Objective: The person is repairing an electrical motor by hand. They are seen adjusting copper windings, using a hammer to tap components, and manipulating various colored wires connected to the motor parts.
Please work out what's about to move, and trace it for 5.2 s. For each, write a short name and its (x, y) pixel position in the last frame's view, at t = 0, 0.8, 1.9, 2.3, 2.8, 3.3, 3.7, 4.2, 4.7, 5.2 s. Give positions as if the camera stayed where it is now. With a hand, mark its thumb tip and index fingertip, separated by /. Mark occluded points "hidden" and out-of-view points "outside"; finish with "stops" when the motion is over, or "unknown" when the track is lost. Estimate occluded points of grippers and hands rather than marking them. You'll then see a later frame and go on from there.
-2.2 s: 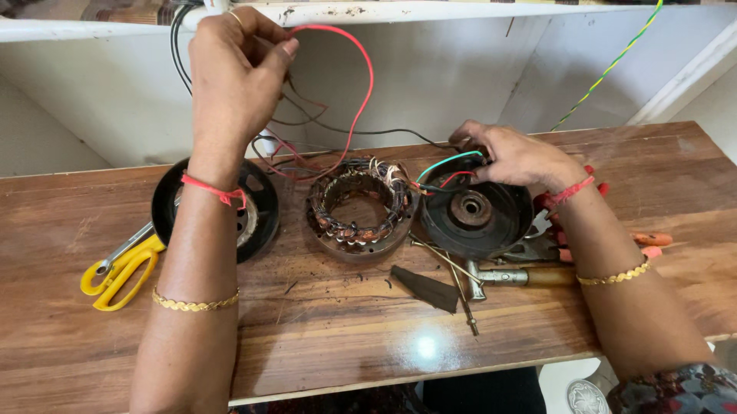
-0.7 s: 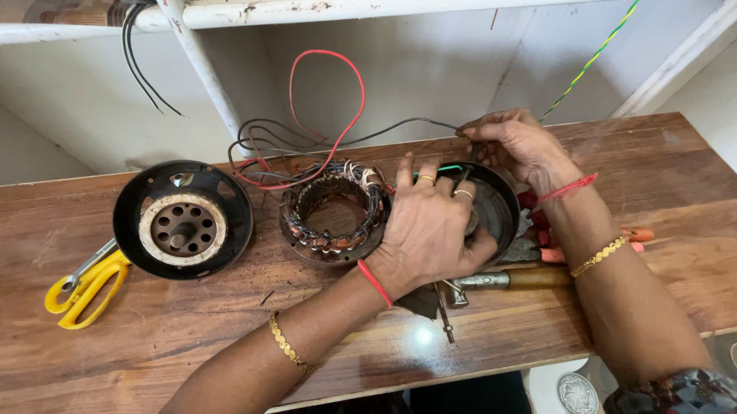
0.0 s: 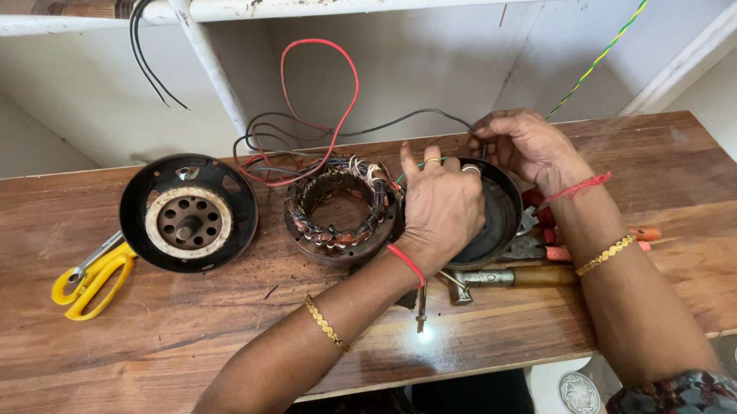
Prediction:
black insulated wire: (403, 116) (401, 135) (414, 104) (421, 86) (425, 103) (422, 122) (416, 122) (411, 123) (410, 127) (423, 117)
left hand: (473, 198)/(463, 185) (477, 197)/(474, 180) (480, 207)/(474, 200) (482, 200)/(477, 195) (473, 210)/(471, 187) (483, 194)/(473, 188) (486, 194)/(476, 187) (488, 191)/(472, 182) (502, 194)/(476, 189) (509, 199)/(485, 197)
right hand: (484, 128)/(476, 130) (486, 164)/(469, 144) (486, 92)/(473, 113) (504, 86)/(489, 84) (501, 120)/(497, 126) (495, 139)/(491, 142) (481, 114)/(478, 119) (481, 127)/(489, 132) (476, 135)/(475, 131) (486, 107)/(480, 111)

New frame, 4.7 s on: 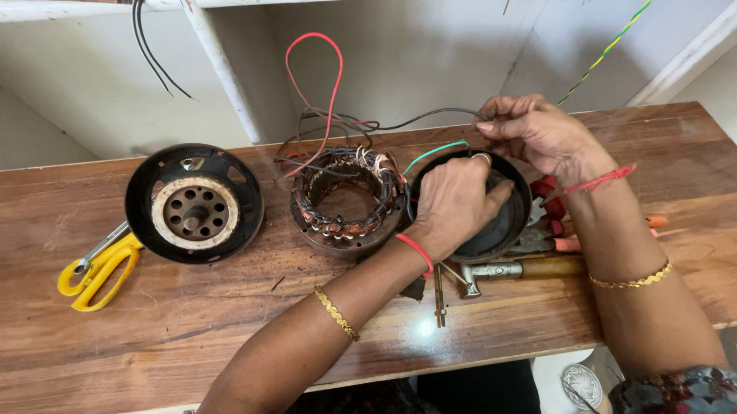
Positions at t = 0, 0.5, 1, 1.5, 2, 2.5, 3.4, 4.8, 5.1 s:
red insulated wire: (340, 72) (340, 72) (279, 99) outside outside hidden (171, 111) (235, 158) (181, 121)
black insulated wire: (415, 118) (429, 108) (450, 121) (427, 80) (405, 66) (515, 122) (497, 8) (417, 79) (458, 63)
left hand: (508, 188)/(482, 182) (515, 192)/(491, 190) (385, 125)/(398, 103) outside (380, 14)/(375, 24) (428, 82)/(424, 91) outside outside/(66, 2) outside
right hand: (482, 127)/(481, 123) (494, 98)/(488, 102) (533, 118)/(523, 128) (527, 99)/(522, 105) (434, 86)/(445, 30) (418, 106)/(423, 70) (627, 16)/(606, 44) (423, 137)/(420, 119) (495, 103)/(494, 89)

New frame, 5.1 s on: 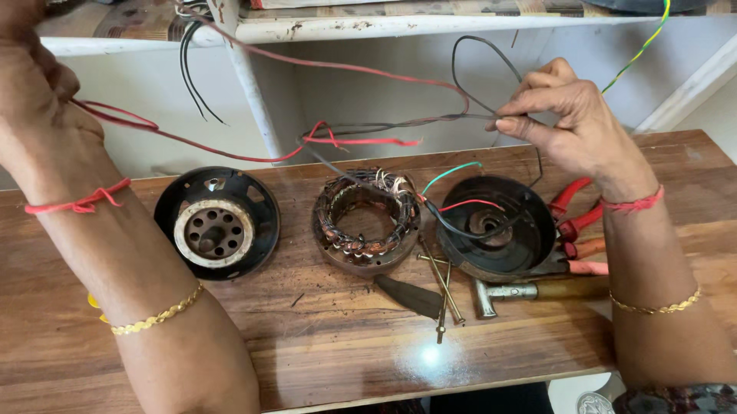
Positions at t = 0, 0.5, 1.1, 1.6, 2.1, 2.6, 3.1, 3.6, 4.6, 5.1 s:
red insulated wire: (213, 149) (235, 106) (294, 138) (404, 79) (458, 71) (410, 68) (393, 58) (397, 51) (397, 36) (399, 47)
black insulated wire: (466, 95) (481, 86) (471, 87) (480, 98) (465, 113) (481, 100) (479, 123) (486, 133) (499, 106) (490, 96)
left hand: outside/(30, 4) (189, 87)/(161, 79) (460, 144)/(469, 129) (400, 74)/(395, 72) (452, 59)/(447, 67) (402, 166)/(389, 126) (368, 157)/(361, 142) (389, 153)/(359, 127) (408, 112)/(397, 104) (421, 113)/(408, 106)
right hand: (502, 131)/(501, 118) (521, 130)/(513, 118) (500, 132)/(493, 122) (492, 114)/(502, 107) (449, 145)/(451, 106) (509, 91)/(504, 97) (513, 82)/(510, 87) (511, 84)/(511, 91) (479, 127)/(503, 88) (454, 161)/(483, 94)

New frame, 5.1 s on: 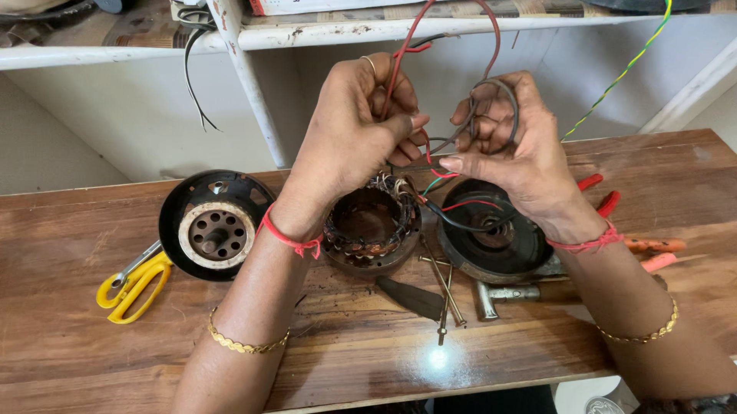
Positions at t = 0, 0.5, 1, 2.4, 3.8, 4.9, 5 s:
red insulated wire: (401, 52) (387, 45) (345, 78) (507, 186) (481, 113) (356, 105) (287, 91)
black insulated wire: (489, 98) (494, 111) (533, 98) (508, 141) (519, 253) (532, 197) (546, 142)
left hand: (422, 115)/(409, 108) (405, 116)/(389, 106) (315, 94)/(316, 92) (419, 229)/(459, 82) (496, 192)/(465, 169) (365, 93)/(341, 104) (272, 74)/(250, 80)
right hand: (455, 162)/(483, 96) (442, 175)/(488, 88) (535, 108)/(560, 88) (508, 183)/(503, 171) (454, 202)/(454, 190) (531, 150)/(499, 169) (602, 119)/(567, 130)

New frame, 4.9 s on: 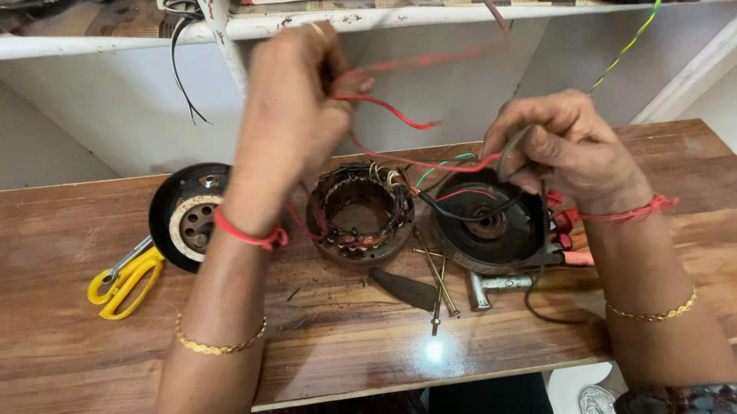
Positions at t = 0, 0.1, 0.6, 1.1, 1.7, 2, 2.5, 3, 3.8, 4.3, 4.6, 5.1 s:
red insulated wire: (351, 86) (277, 70) (264, 97) (303, 114) (439, 85) (383, 230) (461, 264) (502, 263) (615, 178) (606, 213) (554, 117) (640, 114)
black insulated wire: (536, 184) (550, 126) hidden hidden (645, 86) (645, 86) (645, 86) (645, 86) (645, 86) (645, 86) (645, 86) (654, 70)
left hand: (361, 73)/(336, 85) (261, 51)/(238, 57) (196, 37)/(186, 39) (312, 44)/(283, 56) (420, 162)/(406, 136) (375, 130)/(348, 98) outside/(363, 51) (407, 44)/(425, 57) (493, 158)/(484, 153) (501, 166)/(486, 162) (517, 172)/(492, 145) (495, 220)/(498, 203)
right hand: (536, 135)/(500, 155) (609, 102)/(571, 114) unknown

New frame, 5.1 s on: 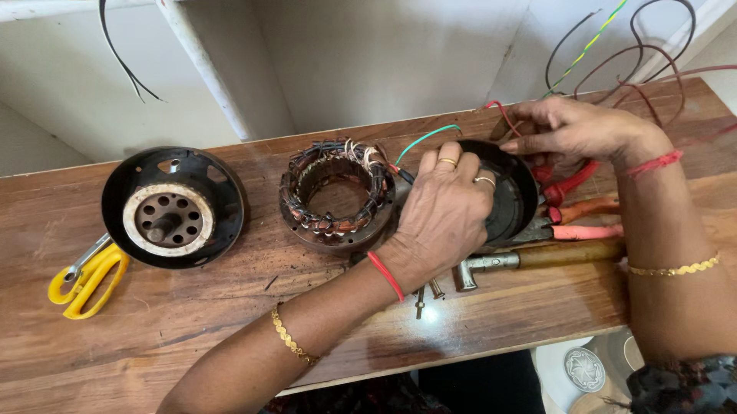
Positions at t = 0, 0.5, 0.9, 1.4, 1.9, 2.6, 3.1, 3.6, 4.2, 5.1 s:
red insulated wire: (628, 84) (658, 78) (654, 81) (652, 82) (652, 69) (654, 74) (659, 85) (619, 96) (610, 174) (591, 134)
black insulated wire: (637, 29) (571, 80) (506, 111) (489, 109) (489, 123) (403, 209) (394, 209) (476, 123) (487, 243) (485, 209)
left hand: (472, 206)/(476, 188) (498, 229)/(481, 203) (486, 219)/(491, 203) (510, 232)/(470, 228) (516, 204)/(495, 192) (520, 194)/(505, 179) (499, 195)/(484, 182) (489, 221)/(475, 223) (467, 201)/(463, 179) (476, 165)/(477, 153)
right hand: (508, 151)/(497, 140) (504, 161)/(497, 148) (497, 157)/(494, 149) (492, 156)/(494, 153) (495, 153)/(501, 152) (499, 149)/(492, 144) (493, 150)/(492, 146) (508, 163)/(487, 143) (496, 199)/(487, 186) (487, 176)/(486, 159)

